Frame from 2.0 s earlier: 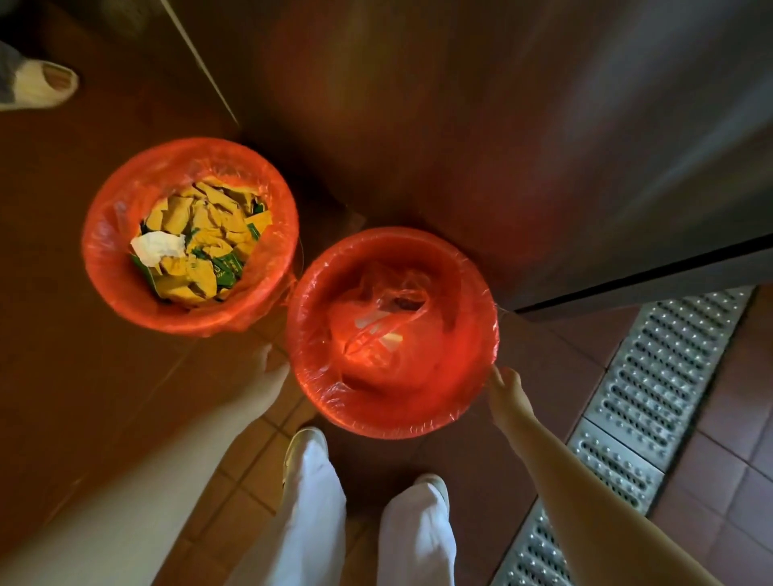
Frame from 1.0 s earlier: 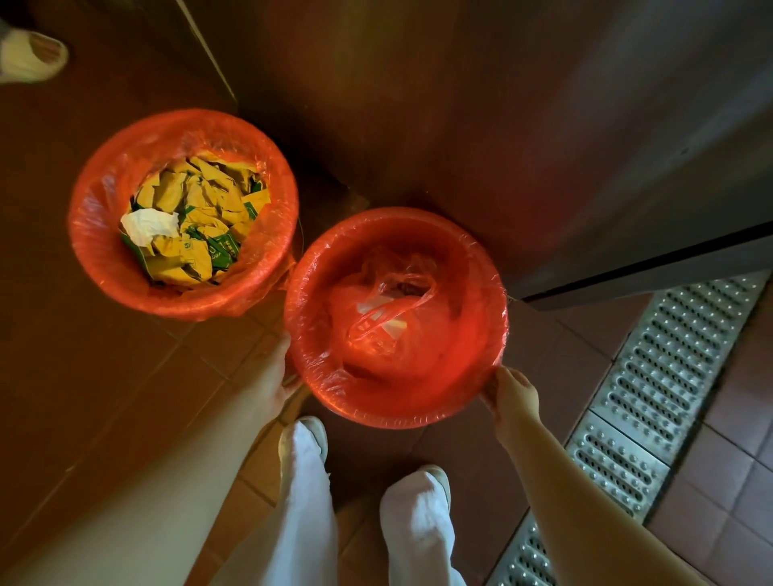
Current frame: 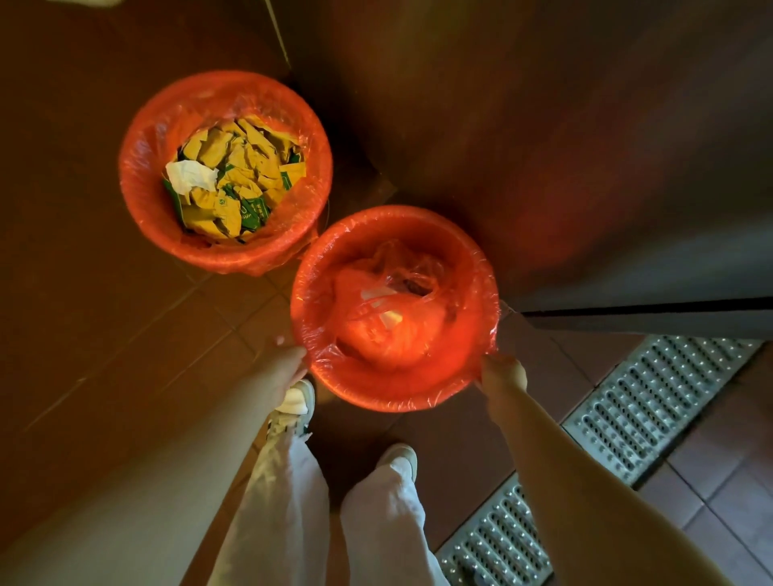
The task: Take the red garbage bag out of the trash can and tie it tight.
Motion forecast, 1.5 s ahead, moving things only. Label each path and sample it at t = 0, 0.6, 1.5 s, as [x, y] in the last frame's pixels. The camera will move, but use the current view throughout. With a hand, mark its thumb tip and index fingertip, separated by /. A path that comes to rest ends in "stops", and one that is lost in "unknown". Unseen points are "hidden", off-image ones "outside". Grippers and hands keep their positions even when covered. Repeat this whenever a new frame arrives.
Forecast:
left hand: [309, 354]/[297, 346] [345, 395]/[343, 395] [345, 388]/[347, 389]

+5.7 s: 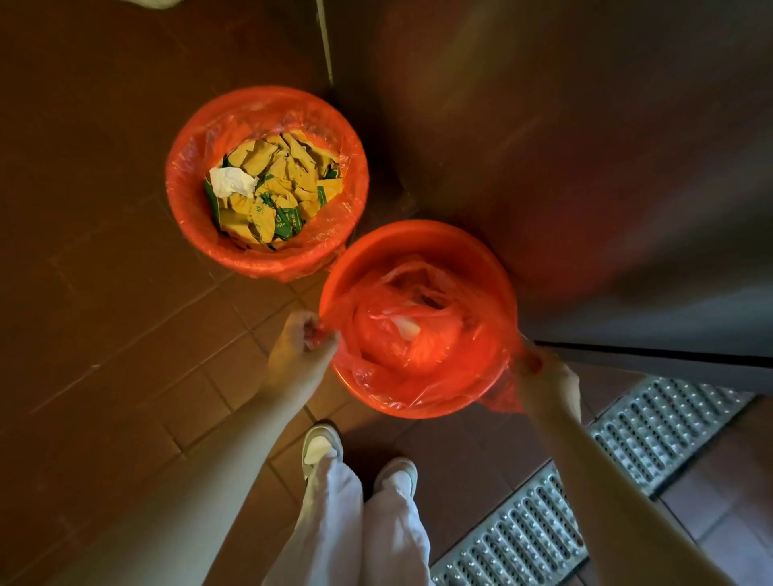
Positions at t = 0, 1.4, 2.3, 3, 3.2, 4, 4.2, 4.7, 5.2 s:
red garbage bag with light trash: [413, 332] [450, 323] [455, 316] [439, 316] [431, 311] [441, 321] [441, 322] [426, 302] [415, 301]
left hand: [338, 332]/[329, 329] [442, 291]/[433, 292] [535, 403]/[551, 344] [480, 350]/[506, 350] [463, 337]/[479, 337] [437, 314]/[457, 316] [446, 315]/[462, 317] [433, 351]/[441, 350] [431, 348]/[431, 353]
right hand: [518, 356]/[518, 347] [508, 351]/[524, 350] [555, 391]/[553, 383] [509, 354]/[506, 353] [486, 343]/[491, 356] [456, 364]/[460, 367] [452, 369]/[456, 375] [480, 323]/[475, 319] [430, 303]/[445, 322]

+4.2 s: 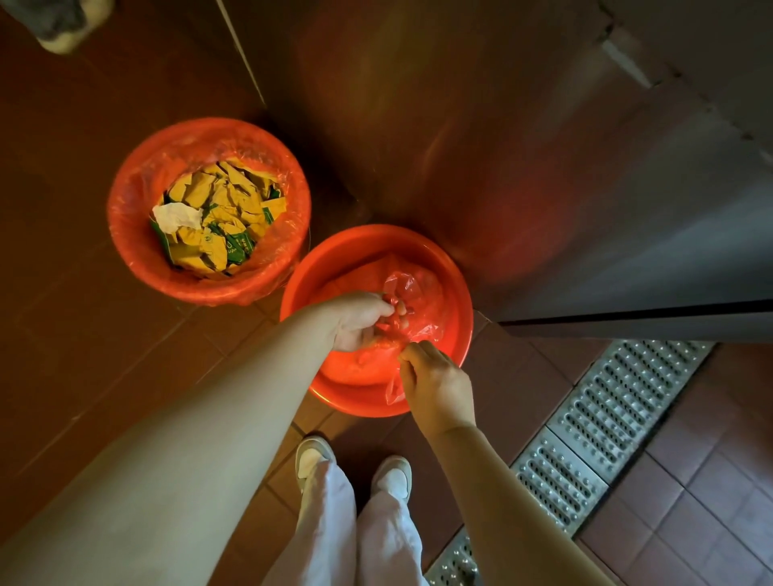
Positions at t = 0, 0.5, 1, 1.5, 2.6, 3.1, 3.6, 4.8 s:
red garbage bag with light trash: [389, 321] [371, 305] [360, 305] [363, 307] [331, 342] [307, 392] [243, 452] outside
left hand: [393, 314]/[406, 313] [384, 349]/[393, 347] [381, 348]/[384, 352] [381, 346]/[386, 350] [272, 326]/[268, 369] [144, 419]/[148, 480] [30, 490]/[75, 525] outside
right hand: [407, 364]/[409, 369] [425, 317]/[418, 313] [374, 305]/[390, 321] [383, 305]/[387, 315] [341, 277]/[349, 297] [410, 230]/[436, 249] [268, 300]/[288, 296] outside

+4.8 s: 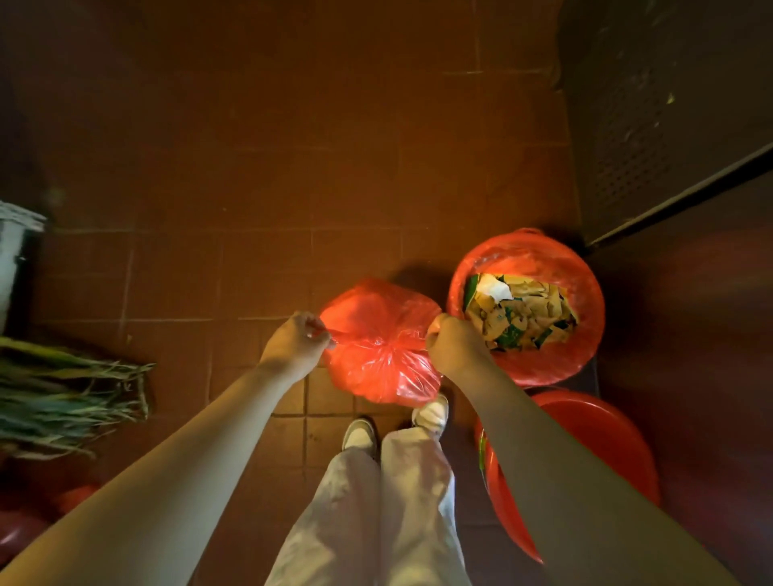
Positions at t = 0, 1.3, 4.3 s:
red garbage bag with light trash: [382, 343] [361, 299] [352, 293]
left hand: [329, 329]/[327, 332] [327, 281]/[308, 264] [452, 338]/[457, 340]
right hand: [435, 332]/[435, 331] [396, 281]/[402, 276] [569, 371]/[568, 376]

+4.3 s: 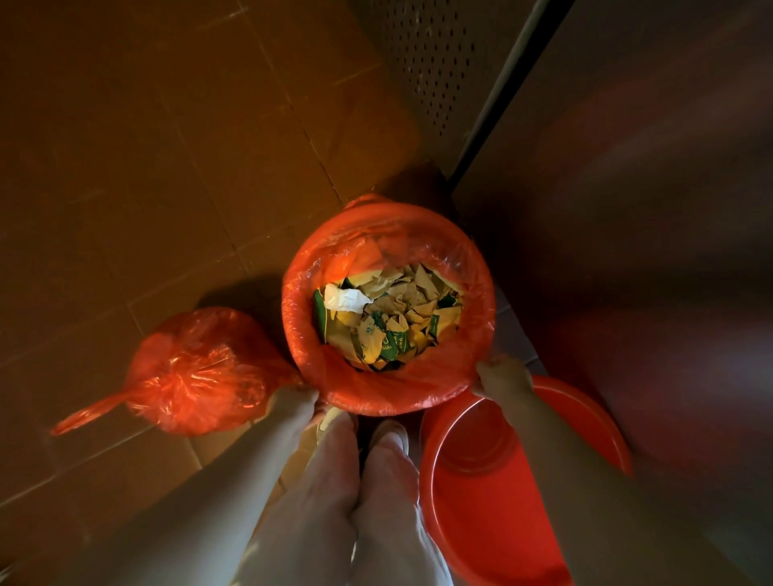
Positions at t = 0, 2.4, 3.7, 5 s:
red garbage bag with pumpkin scraps: [389, 311] [387, 296] [373, 304] [381, 317]
left hand: [315, 394]/[320, 396] [333, 380]/[341, 384] [279, 299]/[286, 294] [342, 286]/[346, 251]
right hand: [475, 363]/[479, 364] [480, 302]/[474, 290] [405, 237]/[393, 221] [393, 370]/[456, 323]

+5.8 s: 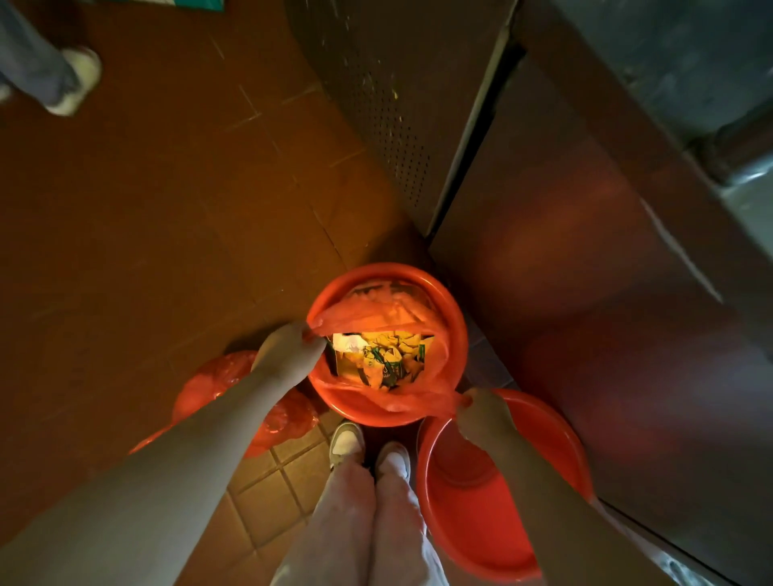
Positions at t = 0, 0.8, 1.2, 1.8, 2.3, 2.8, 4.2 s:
red garbage bag with pumpkin scraps: [386, 350] [393, 354] [393, 346] [410, 354] [401, 346] [405, 349] [391, 354]
left hand: [317, 335]/[315, 346] [305, 303]/[297, 296] [321, 274]/[315, 276] [401, 318]/[405, 302] [479, 395]/[495, 316] [468, 340]/[480, 340] [434, 325]/[450, 344]
right hand: [468, 398]/[466, 396] [514, 337]/[514, 337] [496, 296]/[496, 300] [503, 345]/[475, 323] [504, 370]/[502, 352] [513, 367]/[508, 355] [451, 401]/[456, 399]

